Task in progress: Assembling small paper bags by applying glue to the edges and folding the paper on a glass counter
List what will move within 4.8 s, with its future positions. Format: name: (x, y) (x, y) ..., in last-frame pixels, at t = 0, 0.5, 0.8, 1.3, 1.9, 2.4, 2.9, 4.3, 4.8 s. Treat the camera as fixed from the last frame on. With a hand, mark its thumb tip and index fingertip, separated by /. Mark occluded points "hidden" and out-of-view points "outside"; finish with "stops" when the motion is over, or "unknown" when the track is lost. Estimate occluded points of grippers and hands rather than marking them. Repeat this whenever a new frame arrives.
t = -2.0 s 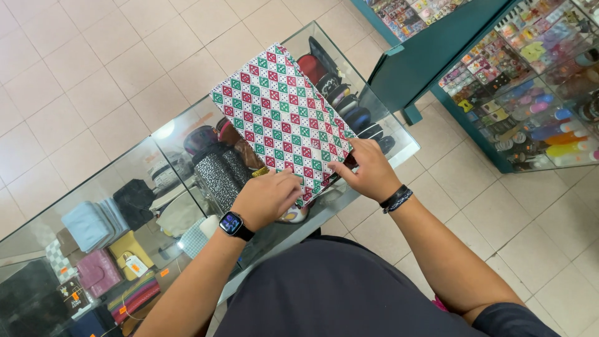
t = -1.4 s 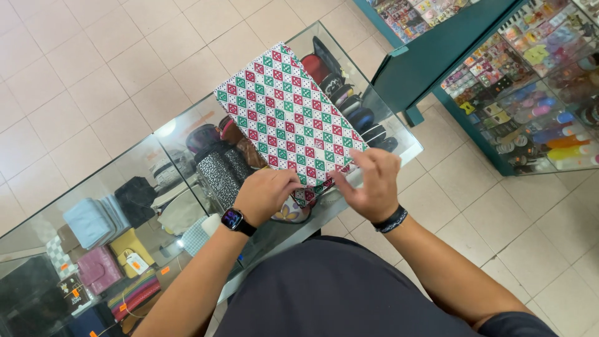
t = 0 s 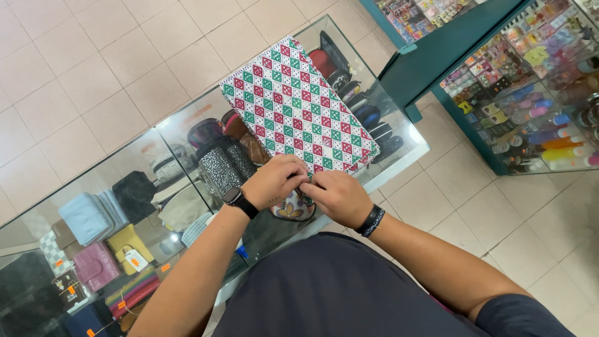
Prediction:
diamond-patterned paper bag: (299, 110) (299, 110) (299, 110) (299, 110) (299, 109) (299, 109) (298, 109) (293, 107) (282, 113)
left hand: (306, 177)/(302, 179) (309, 177)/(305, 181) (308, 177)/(303, 180) (308, 175)/(302, 179) (306, 172)/(301, 174) (306, 171)/(302, 171) (308, 183)/(308, 178) (306, 171)/(307, 167) (286, 177)/(292, 176)
right hand: (310, 189)/(304, 186) (308, 192)/(304, 187) (308, 190)/(308, 185) (307, 194)/(308, 188) (313, 197)/(314, 185) (324, 192)/(316, 182) (323, 197)/(318, 188) (323, 198)/(340, 168) (343, 178)/(347, 158)

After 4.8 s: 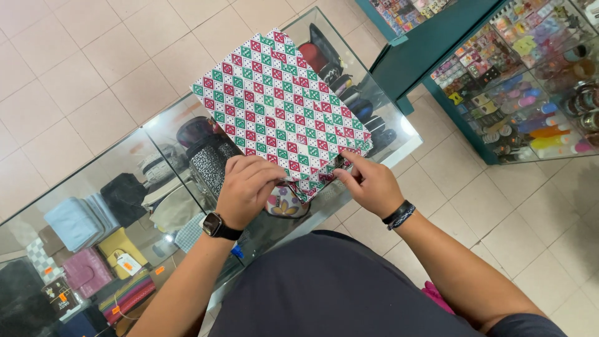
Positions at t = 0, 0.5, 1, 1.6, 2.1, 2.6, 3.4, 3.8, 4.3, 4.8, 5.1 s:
diamond-patterned paper bag: (273, 110) (266, 137) (182, 150) outside (115, 300) (130, 286) stops
white glue bottle with blue cap: (217, 229) (217, 229) (217, 229) (217, 229) (220, 224) (183, 197) (154, 195) (163, 204) (182, 225) (201, 250) (215, 240)
left hand: (279, 175)/(285, 174) (286, 209)/(294, 212) (212, 252)/(228, 252) (152, 335)/(153, 317) (183, 298)/(187, 282) (189, 290)/(170, 235) (188, 293)/(156, 229) (188, 293)/(156, 230) stops
right hand: (337, 174)/(340, 154) (318, 180)/(324, 188) (268, 197)/(276, 206) (154, 271)/(150, 257) (198, 239)/(230, 216) (169, 210)/(175, 194) (140, 208)/(147, 191) (149, 216)/(158, 203) (170, 235)/(181, 221) (190, 260)/(199, 246) (211, 237)/(213, 237)

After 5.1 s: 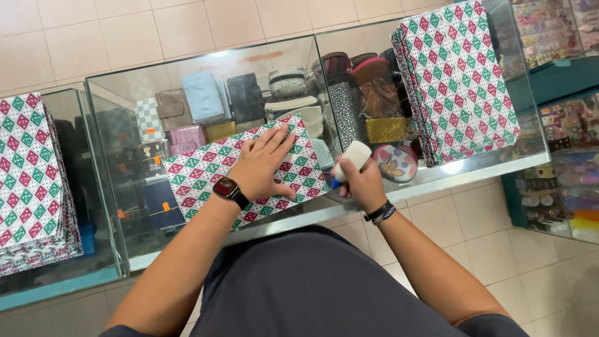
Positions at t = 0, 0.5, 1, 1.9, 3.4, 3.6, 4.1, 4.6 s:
diamond-patterned paper bag: (247, 174) (222, 184) (203, 228) (206, 265) (241, 229) (238, 233) stops
white glue bottle with blue cap: (350, 162) (356, 138) stops
left hand: (295, 202)/(293, 136) (242, 171)/(226, 137) (203, 211)/(186, 186) (189, 260)/(168, 229) (228, 203)/(233, 193) (229, 210)/(232, 199) (231, 210)/(233, 199) (235, 203)/(236, 197)
right hand: (342, 158)/(337, 161) (365, 131)/(378, 137) (249, 265)/(266, 276) (243, 256)/(250, 261) (251, 201)/(245, 184) (248, 205)/(245, 191) (253, 207)/(243, 195) (252, 207)/(239, 193)

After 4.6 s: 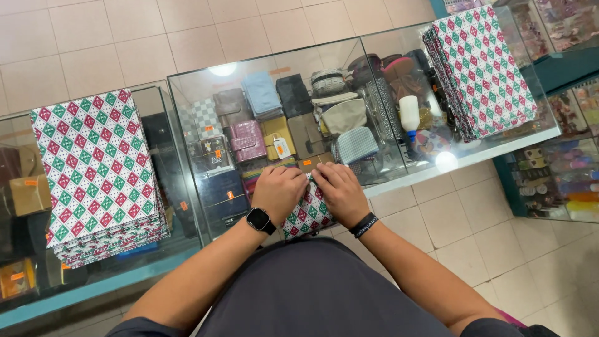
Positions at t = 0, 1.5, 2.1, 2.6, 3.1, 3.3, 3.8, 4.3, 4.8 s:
left hand: (306, 181)/(305, 177) (295, 187)/(294, 179) (295, 185)/(295, 180) (288, 187)/(289, 182) (290, 184)/(296, 176) (292, 181)/(300, 172) (291, 184)/(298, 175) (278, 192)/(284, 175) (270, 196)/(273, 177)
right hand: (322, 184)/(311, 171) (320, 185)/(312, 171) (322, 184)/(314, 172) (334, 180)/(330, 165) (332, 181)/(314, 170) (330, 183)/(314, 171) (333, 184)/(321, 169) (341, 182)/(333, 167) (355, 182)/(348, 166)

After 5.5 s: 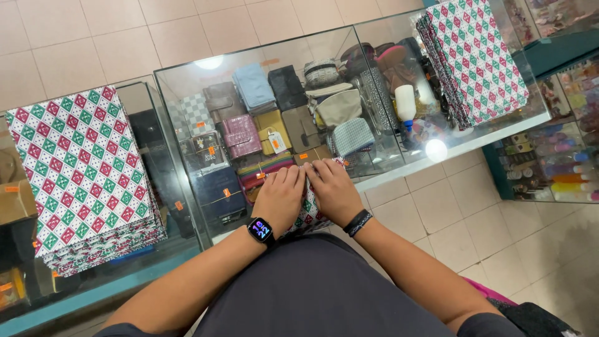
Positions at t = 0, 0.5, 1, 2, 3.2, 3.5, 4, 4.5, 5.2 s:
diamond-patterned paper bag: (308, 198) (307, 199) (311, 197) (305, 202) (329, 218) (324, 224) (276, 225) (193, 256) (40, 117)
left hand: (298, 190)/(303, 168) (296, 188)/(302, 166) (284, 194)/(287, 172) (298, 202)/(283, 172) (322, 215)/(319, 220) (310, 224)/(309, 231) (216, 251)/(203, 217) outside/(34, 334) outside
right hand: (314, 181)/(305, 165) (316, 183)/(307, 163) (344, 179)/(334, 159) (312, 189)/(317, 163) (349, 205)/(358, 204) (350, 206)/(358, 207) (320, 219)/(326, 219) (208, 295)/(209, 279) (110, 209)/(96, 209)

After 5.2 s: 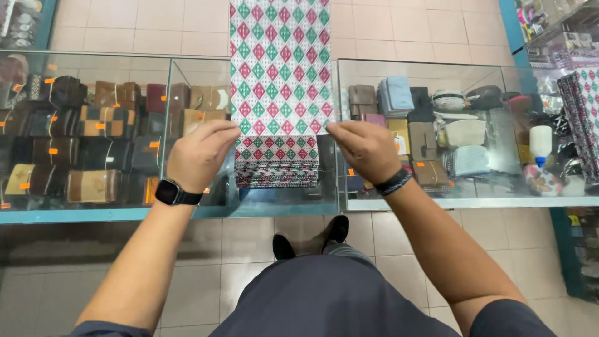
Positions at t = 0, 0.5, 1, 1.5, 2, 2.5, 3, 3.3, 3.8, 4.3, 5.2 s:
diamond-patterned paper bag: (281, 61) (276, 110) (277, 109) (277, 110) (275, 102) (275, 102) (275, 102) (275, 102) hidden hidden hidden
diamond-patterned paper bag: (592, 122) (592, 122) (592, 122) (592, 122) (592, 122) (592, 122) (592, 122) (592, 122) (592, 122) (596, 129) outside
left hand: (234, 134)/(240, 133) (238, 166)/(242, 163) (238, 163)/(241, 160) (238, 163)/(241, 159) (254, 161)/(254, 157) (368, 213)/(368, 211) (430, 199)/(429, 199) (505, 147)/(498, 147) outside/(581, 59) (582, 92)/(575, 73) outside
right hand: (335, 132)/(328, 128) (316, 161)/(312, 154) (317, 163)/(315, 157) (317, 163)/(316, 159) (338, 168)/(338, 166) (386, 182)/(382, 185) (511, 155)/(504, 161) (551, 167)/(541, 172) (562, 174)/(558, 180) (561, 174)/(554, 179) (556, 179)/(551, 183)

